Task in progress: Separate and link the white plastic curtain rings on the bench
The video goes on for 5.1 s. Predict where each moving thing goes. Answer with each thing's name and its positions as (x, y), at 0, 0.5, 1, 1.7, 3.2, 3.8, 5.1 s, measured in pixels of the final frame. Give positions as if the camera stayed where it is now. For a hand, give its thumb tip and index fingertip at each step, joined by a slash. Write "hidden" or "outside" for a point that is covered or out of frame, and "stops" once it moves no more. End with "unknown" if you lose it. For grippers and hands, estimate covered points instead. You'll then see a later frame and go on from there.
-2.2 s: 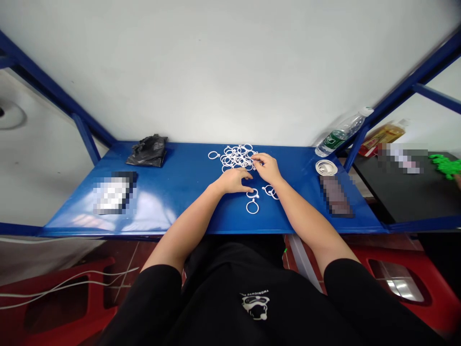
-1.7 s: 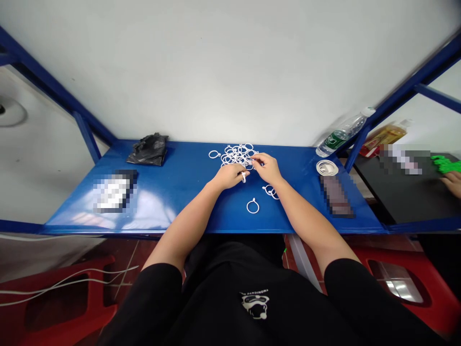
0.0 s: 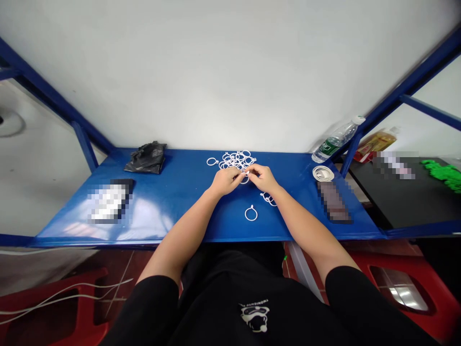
white plastic curtain ring: (251, 214) (251, 214) (251, 214) (251, 214) (251, 214) (248, 204) (244, 177)
left hand: (245, 174)/(242, 178) (246, 174)/(244, 178) (247, 177)/(242, 182) (247, 177)/(241, 183) (234, 163)/(233, 161) (239, 171)/(239, 168) (243, 172)/(242, 176)
right hand: (248, 174)/(245, 173) (249, 176)/(247, 176) (251, 177)/(246, 179) (251, 176)/(245, 178) (248, 172)/(244, 162) (249, 199)/(248, 200) (247, 174)/(239, 172)

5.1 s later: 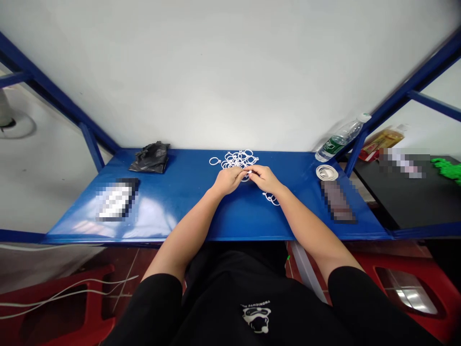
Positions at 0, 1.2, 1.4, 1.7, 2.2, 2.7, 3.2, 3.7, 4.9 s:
white plastic curtain ring: (270, 197) (270, 197) (270, 197) (270, 197) (264, 192) (246, 176) (246, 177) (248, 181) (239, 174)
white plastic curtain ring: (276, 201) (276, 201) (276, 201) (276, 201) (273, 198) (266, 192) stops
left hand: (245, 172)/(244, 176) (245, 171)/(244, 170) (245, 170)/(243, 168) (240, 169)/(239, 164) (244, 173)/(243, 169) (251, 180)/(245, 182) (246, 173)/(244, 178) (250, 177)/(247, 182) (262, 199)/(263, 193)
right hand: (249, 174)/(241, 171) (252, 171)/(243, 168) (254, 167)/(246, 157) (264, 189)/(260, 181) (256, 189)/(253, 187) (247, 170)/(247, 170) (249, 174)/(247, 175) (253, 177)/(252, 181) (257, 165)/(252, 163)

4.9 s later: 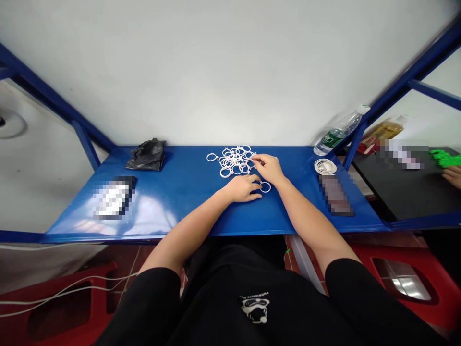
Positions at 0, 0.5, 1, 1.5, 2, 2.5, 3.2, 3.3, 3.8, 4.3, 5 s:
white plastic curtain ring: (265, 186) (255, 176) (244, 171) (245, 169) (245, 173) (246, 172) (249, 172) (249, 172) (249, 172) (247, 167) (250, 166)
left hand: (261, 194)/(261, 188) (254, 183)/(254, 183) (243, 167)/(244, 166) (245, 169)/(242, 174) (245, 169)/(240, 176) (248, 171)/(242, 177) (249, 175)/(244, 177) (249, 175)/(244, 178) (250, 175)/(245, 177) (246, 171)/(242, 172) (226, 156)/(220, 151)
right hand: (255, 161)/(250, 159) (253, 163)/(249, 162) (245, 170)/(242, 166) (246, 174)/(248, 178) (248, 180)/(250, 181) (249, 179)/(251, 180) (250, 179)/(247, 180) (250, 179)/(247, 180) (250, 177)/(249, 179) (249, 168)/(244, 166) (254, 162)/(249, 159)

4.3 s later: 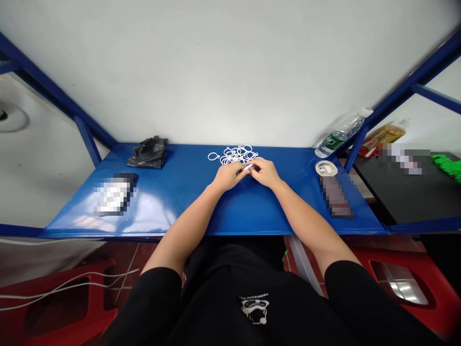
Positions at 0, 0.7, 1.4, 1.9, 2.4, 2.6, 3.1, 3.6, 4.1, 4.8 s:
left hand: (247, 171)/(243, 172) (227, 156)/(221, 150) (238, 164)/(230, 155) (242, 168)/(234, 154) (241, 167)/(234, 154) (241, 166)/(235, 152) (249, 173)/(251, 163) (243, 168)/(247, 166) (239, 166)/(245, 163) (240, 164)/(242, 164)
right hand: (250, 167)/(245, 166) (256, 162)/(250, 159) (243, 173)/(245, 158) (244, 174)/(245, 158) (246, 174)/(245, 162) (246, 169)/(247, 158) (251, 160)/(253, 167) (242, 172)/(240, 169) (250, 166)/(242, 168) (240, 177)/(239, 173)

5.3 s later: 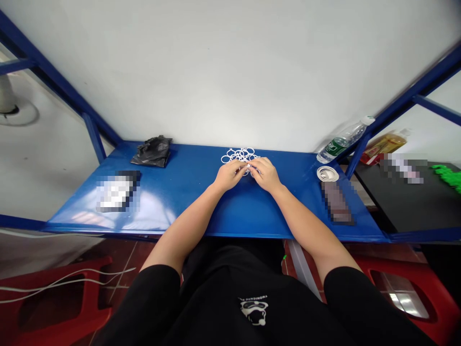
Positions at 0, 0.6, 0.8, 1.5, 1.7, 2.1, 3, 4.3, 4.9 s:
white plastic curtain ring: (248, 169) (248, 170) (248, 170) (249, 170) (248, 170) (249, 171) (279, 159) (283, 175) (283, 175)
right hand: (250, 168)/(245, 163) (251, 168)/(247, 168) (249, 168)/(246, 168) (251, 167)/(247, 168) (251, 167)/(247, 168) (251, 169)/(247, 170) (273, 156)/(270, 157) (251, 175)/(251, 171) (252, 170)/(246, 165)

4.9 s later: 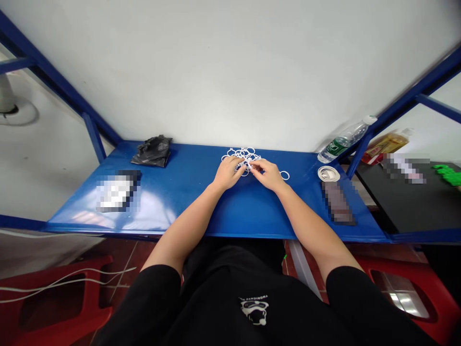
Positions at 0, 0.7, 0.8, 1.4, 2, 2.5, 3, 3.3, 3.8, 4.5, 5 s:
white plastic curtain ring: (250, 166) (242, 163) (242, 165) (246, 172) (246, 172) (249, 173) (250, 173) (273, 159) (281, 165) (285, 167) (285, 167)
right hand: (252, 169)/(247, 164) (249, 171)/(241, 163) (249, 171)/(240, 164) (251, 169)/(244, 165) (249, 170)/(245, 169) (250, 168)/(247, 170) (253, 166)/(250, 169) (275, 154)/(271, 155) (279, 165)/(279, 167) (263, 168)/(263, 167) (262, 160)/(266, 153)

